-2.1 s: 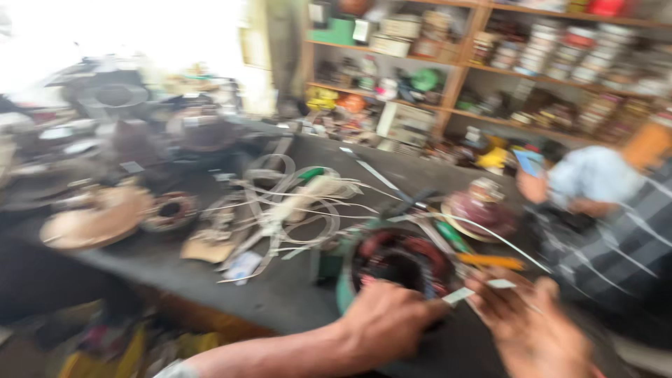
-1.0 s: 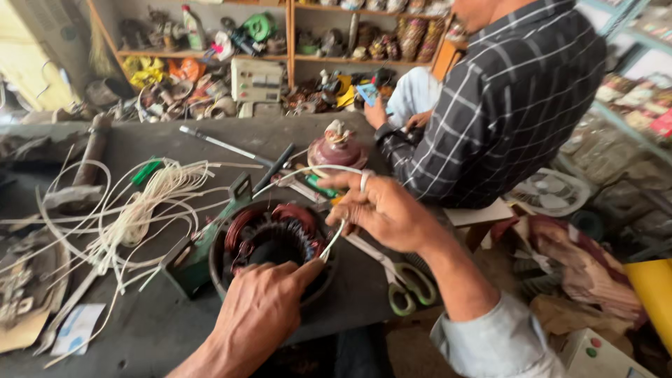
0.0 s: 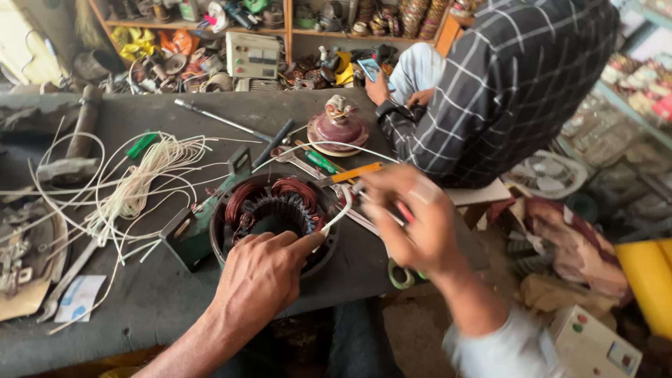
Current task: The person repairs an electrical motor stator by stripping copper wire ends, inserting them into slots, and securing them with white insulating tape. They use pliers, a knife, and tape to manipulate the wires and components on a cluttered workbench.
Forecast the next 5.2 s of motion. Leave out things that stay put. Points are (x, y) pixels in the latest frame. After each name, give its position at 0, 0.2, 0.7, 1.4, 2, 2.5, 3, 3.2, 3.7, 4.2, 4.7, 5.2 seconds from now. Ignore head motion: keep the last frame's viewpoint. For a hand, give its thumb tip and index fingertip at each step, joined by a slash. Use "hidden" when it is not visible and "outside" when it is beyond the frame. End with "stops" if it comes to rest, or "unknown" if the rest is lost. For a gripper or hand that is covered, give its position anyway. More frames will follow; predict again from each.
green motor stator with copper windings: (275, 223) (273, 221) (273, 223) (269, 227) (274, 225) (266, 250) (260, 251) (263, 246) (255, 266) (266, 248) (262, 242) (262, 242)
white insulating sleeve: (338, 216) (325, 226) (335, 214) (225, 257) stops
twisted copper lead wire: hidden hidden hidden hidden hidden (333, 290) (333, 290) (333, 290) (333, 290) (333, 290) (307, 324) (304, 319)
left hand: (295, 257)/(319, 233) (299, 257)/(304, 233) (299, 266)/(303, 263) (212, 242)/(187, 230) (149, 206)/(184, 212) (199, 151)/(219, 155) (157, 199)/(190, 184) (147, 228)/(199, 206) (126, 274)/(190, 240) (135, 222)/(189, 209) (211, 325)/(201, 325) (303, 343)/(300, 327)
right hand: (365, 212)/(363, 189) (348, 246)/(331, 236) (329, 248)/(310, 237) (392, 199)/(370, 200) (363, 168)/(310, 173) (342, 297)/(341, 241) (328, 189)/(330, 173) (327, 162)/(304, 162) (327, 190)/(317, 182) (357, 201)/(352, 195) (337, 360)/(340, 322) (322, 335)/(328, 319)

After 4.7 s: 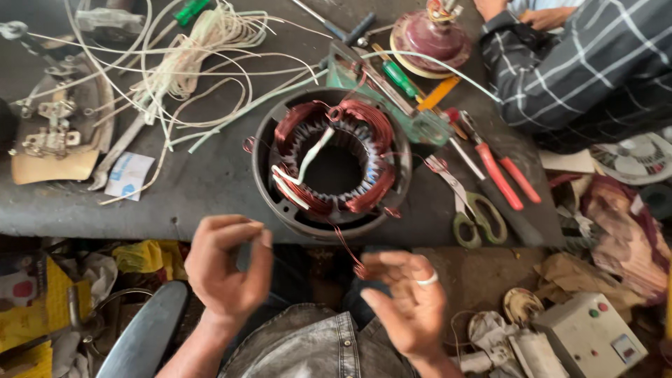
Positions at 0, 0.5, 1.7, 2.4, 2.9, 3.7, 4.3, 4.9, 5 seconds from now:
twisted copper lead wire: (351, 254) (351, 250) (339, 283) (358, 261) (346, 286) (345, 245) hidden hidden hidden
left hand: (260, 231)/(250, 229) (351, 275)/(351, 260) (342, 335)/(341, 332) (324, 265)/(321, 247) (326, 228)/(333, 224) (329, 240)/(334, 223) (298, 210)/(301, 173) (295, 218)/(285, 184) (293, 215)/(288, 181)
right hand: (373, 295)/(386, 262) (362, 268)/(372, 255) (369, 320)/(357, 286) (377, 295)/(373, 297) (352, 331)/(345, 325) (349, 274)/(350, 246) (306, 230)/(323, 186) (293, 236)/(309, 188) (297, 234)/(313, 187)

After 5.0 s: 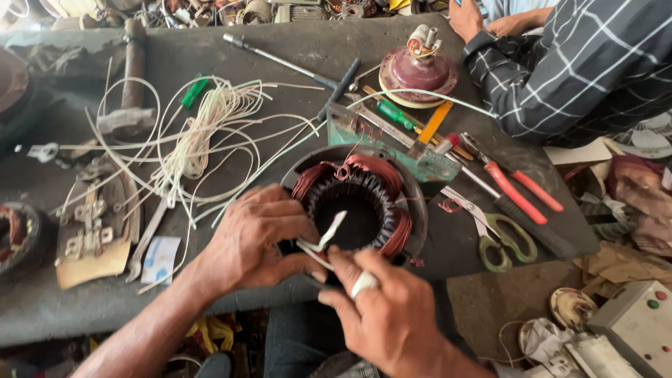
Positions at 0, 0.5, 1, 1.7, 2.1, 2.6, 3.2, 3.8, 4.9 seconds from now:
thin copper lead wire: (417, 262) (417, 262) (417, 262) (417, 262) (417, 262) (417, 262) (417, 262) hidden (390, 251)
left hand: (319, 277)/(308, 243) (318, 267)/(314, 241) (315, 269)/(312, 238) (311, 255)/(317, 224) (298, 245)/(326, 221) (311, 252)/(320, 219) (310, 261)/(292, 216) (332, 288)/(325, 276) (369, 258)/(366, 249)
right hand: (326, 296)/(334, 247) (332, 265)/(331, 244) (332, 268)/(329, 246) (335, 268)/(331, 233) (335, 260)/(334, 236) (336, 261)/(336, 230) (367, 342)/(374, 324) (406, 277)/(407, 266) (382, 242)/(381, 222)

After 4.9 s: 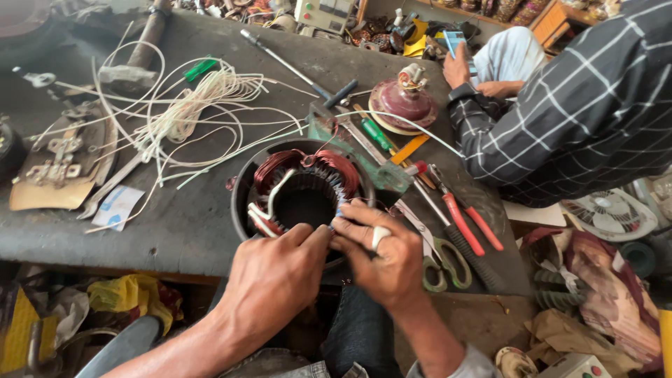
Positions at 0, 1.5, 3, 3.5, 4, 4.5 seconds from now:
thin copper lead wire: (336, 239) (374, 239) (404, 237) (415, 238) hidden hidden
left hand: (319, 250)/(319, 242) (347, 251)/(357, 236) (361, 232)/(363, 222) (358, 234)/(360, 225) (371, 255)/(359, 250) (335, 316)/(306, 298)
right hand: (335, 238)/(337, 219) (385, 237)/(395, 215) (384, 274)/(397, 265) (424, 337)/(434, 339) (481, 345)/(487, 337) (398, 239)/(385, 210)

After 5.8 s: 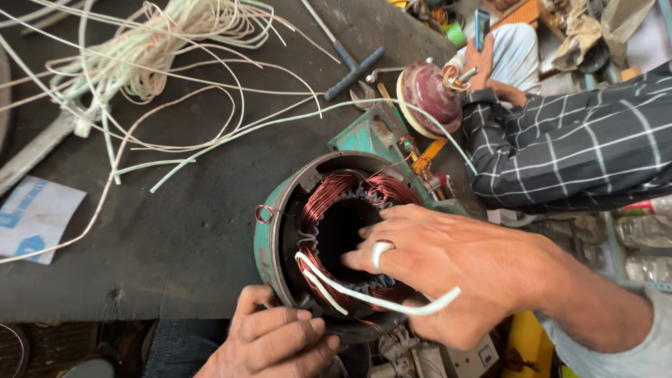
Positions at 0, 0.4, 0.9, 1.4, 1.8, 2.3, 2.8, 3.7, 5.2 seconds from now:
green motor stator with copper windings: (346, 239) (351, 240) (323, 216) (304, 208) (287, 182) (300, 186) (298, 189) (312, 184) (299, 189)
left hand: (336, 343)/(336, 347) (417, 318)/(421, 254) (388, 250)/(416, 223) (371, 212)/(369, 207) (371, 210)/(354, 197) (376, 239)/(356, 217) (370, 248)/(347, 231) (382, 237)/(367, 227) (373, 246)/(341, 225)
right hand: (404, 302)/(356, 261) (482, 325)/(481, 260) (483, 362)/(510, 347) (434, 294)/(438, 262) (406, 231)/(414, 193) (393, 207)/(390, 181) (413, 222)/(405, 220) (444, 181)/(427, 173) (570, 317)/(586, 305)

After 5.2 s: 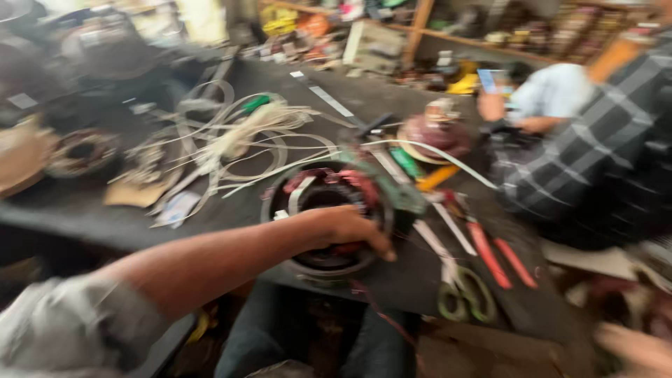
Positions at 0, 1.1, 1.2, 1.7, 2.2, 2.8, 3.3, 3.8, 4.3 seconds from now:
left hand: (383, 257)/(366, 248) (388, 233)/(395, 231) (388, 233)/(395, 231) (388, 232)/(397, 231) (407, 242)/(402, 227) (405, 247)/(417, 224) (401, 246)/(419, 217) (385, 233)/(397, 215) (308, 284)/(312, 270)
right hand: (582, 303)/(597, 285) (410, 244)/(421, 243) (429, 250)/(436, 253) (525, 301)/(546, 274) (413, 241)/(425, 234) (450, 250)/(455, 244) (508, 309)/(513, 303) (426, 281)/(438, 248) (396, 256)/(396, 227)

